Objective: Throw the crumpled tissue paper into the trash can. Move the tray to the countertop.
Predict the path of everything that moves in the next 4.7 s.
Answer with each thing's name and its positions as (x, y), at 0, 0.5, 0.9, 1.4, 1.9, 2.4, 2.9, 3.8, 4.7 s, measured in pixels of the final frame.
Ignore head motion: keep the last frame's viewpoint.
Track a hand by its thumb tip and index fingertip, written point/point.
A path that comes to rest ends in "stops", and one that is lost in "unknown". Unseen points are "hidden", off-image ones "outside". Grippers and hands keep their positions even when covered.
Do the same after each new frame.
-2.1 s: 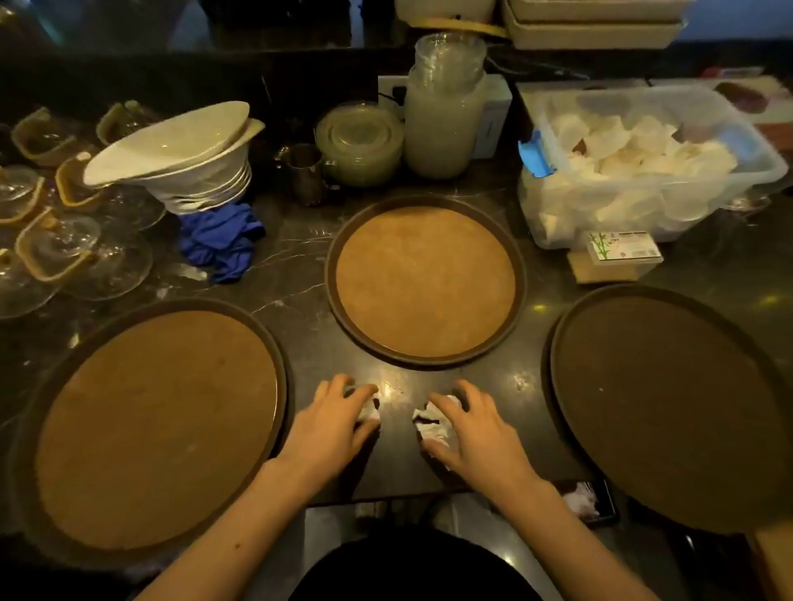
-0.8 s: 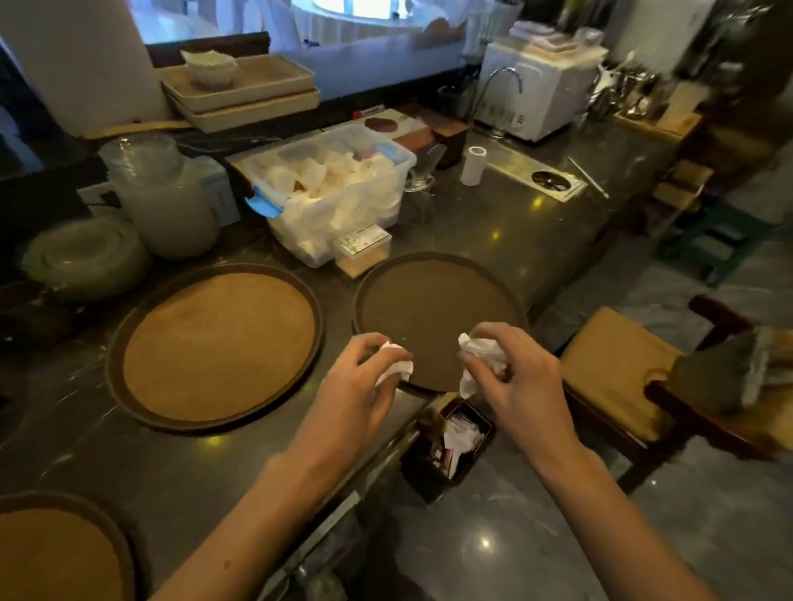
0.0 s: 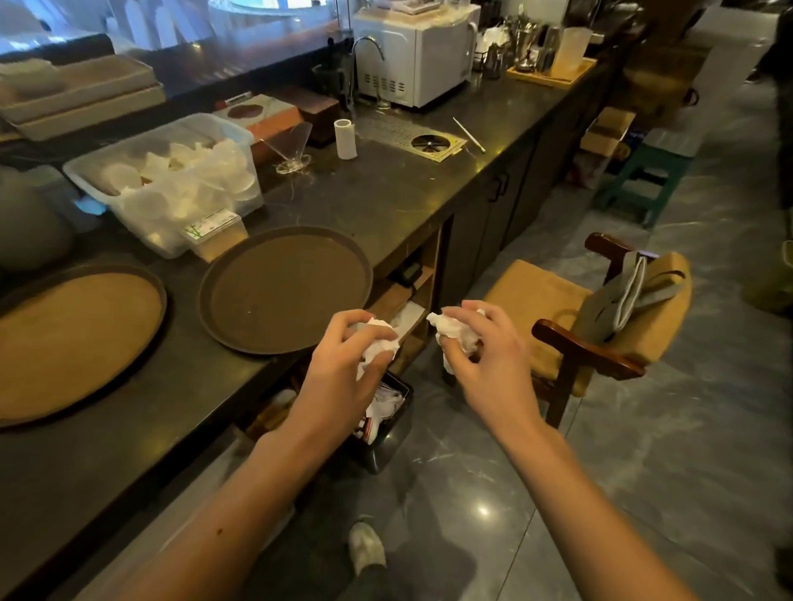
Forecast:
crumpled white tissue: (378, 342) (370, 341) (385, 364) (376, 397) (372, 415) (381, 418) (389, 390) hidden hidden
crumpled white tissue: (455, 335) (424, 322) (426, 348) (408, 384) (389, 393) (389, 393) (397, 372) hidden hidden
left hand: (388, 351)/(396, 334) (379, 346)/(385, 334) (391, 366)/(389, 353) (382, 401)/(373, 393) (377, 419)/(364, 415) (380, 416)/(368, 414) (393, 387)/(385, 387) (295, 349)/(280, 339) (253, 321)/(218, 343)
right hand: (444, 333)/(442, 307) (418, 321)/(417, 310) (421, 348)/(420, 341) (405, 387)/(404, 376) (389, 400)/(390, 386) (393, 397)/(394, 387) (413, 383)/(409, 372) (343, 314)/(343, 287) (343, 251)/(351, 232)

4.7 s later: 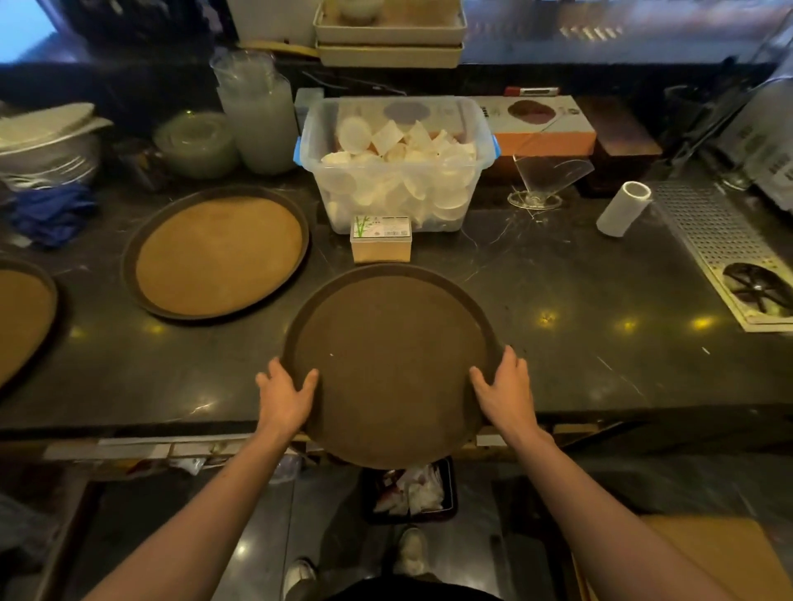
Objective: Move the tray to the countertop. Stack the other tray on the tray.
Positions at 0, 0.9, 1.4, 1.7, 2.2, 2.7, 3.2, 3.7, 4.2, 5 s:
dark brown round tray: (392, 366) (256, 398) (34, 471) outside outside outside outside outside outside outside
left hand: (316, 369)/(279, 359) (70, 453)/(40, 456) outside outside outside outside outside outside outside (34, 245)/(32, 226)
right hand: (473, 366)/(507, 346) (321, 380)/(351, 362) (79, 426)/(119, 399) (38, 394)/(77, 372) (27, 323)/(66, 303) (24, 320)/(62, 303) (20, 320)/(56, 304) (26, 319)/(65, 300) (7, 310)/(39, 281) (173, 235)/(202, 208)

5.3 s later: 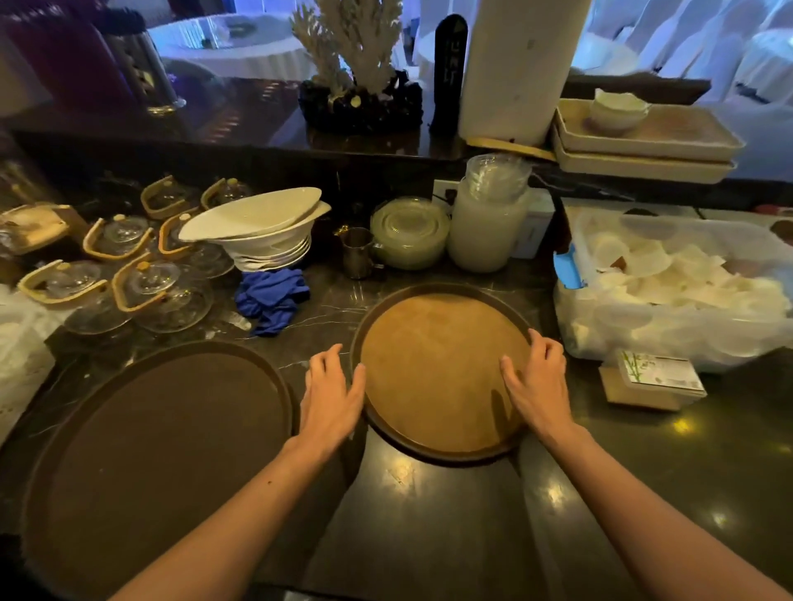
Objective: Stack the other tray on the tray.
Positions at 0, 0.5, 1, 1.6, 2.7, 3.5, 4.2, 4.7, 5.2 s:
round tray with tan liner: (446, 372) (447, 372) (444, 377) (433, 372) (174, 457) (189, 476) (181, 469) stops
left hand: (363, 362)/(340, 340) (374, 349)/(339, 335) (375, 351)/(350, 343) (354, 352)/(322, 337) (35, 460)/(7, 452) (45, 502)/(35, 485) (34, 506)/(24, 487) (39, 493)/(18, 492) (63, 475)/(29, 495)
right hand: (504, 358)/(533, 333) (520, 355)/(553, 340) (518, 359)/(548, 352) (513, 348)/(547, 334) (270, 404)/(307, 378) (295, 413)/(301, 393) (282, 406)/(287, 383) (265, 390)/(281, 384) (260, 387)/(281, 385)

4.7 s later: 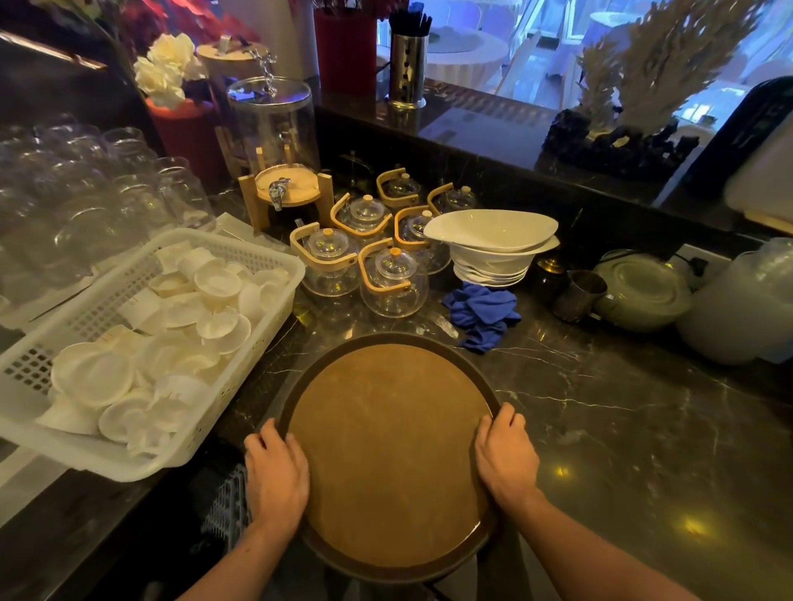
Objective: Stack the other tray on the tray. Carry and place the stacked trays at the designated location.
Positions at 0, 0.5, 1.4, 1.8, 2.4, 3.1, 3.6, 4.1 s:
round tray with tan liner: (390, 456) (391, 451) (392, 484) (408, 492) (494, 487) outside hidden hidden
left hand: (291, 434)/(269, 424) (311, 426)/(278, 430) (310, 453)/(272, 449) (307, 464)/(267, 469) (355, 515)/(248, 514) unknown
right hand: (487, 413)/(496, 410) (481, 407)/(495, 411) (500, 470)/(522, 477) (531, 461)/(547, 452) (624, 386)/(629, 371) outside unknown

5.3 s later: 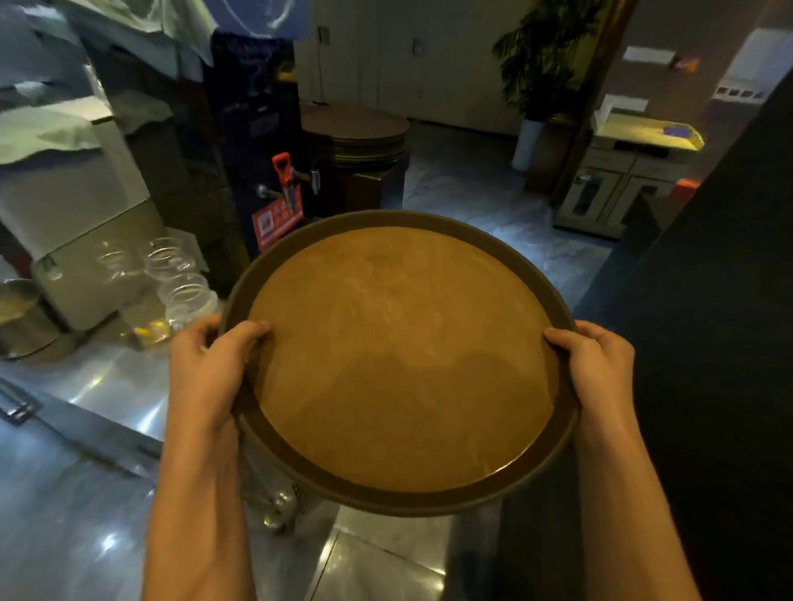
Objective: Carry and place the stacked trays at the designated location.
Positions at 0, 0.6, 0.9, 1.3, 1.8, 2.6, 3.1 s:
round tray with tan liner: (400, 359) (446, 204) (437, 168) (408, 136) (377, 120) (363, 123) (359, 117)
left hand: (270, 315)/(259, 305) (367, 187)/(366, 180) (370, 154)/(366, 147) (348, 125)/(344, 118) (331, 118)/(332, 118) (324, 125)/(323, 124) (336, 127)/(320, 134)
right hand: (545, 320)/(547, 313) (526, 184)/(524, 177) (499, 155)/(497, 149) (461, 122)/(458, 119) (407, 99)/(405, 102) (383, 104)/(381, 105) (401, 114)/(395, 107)

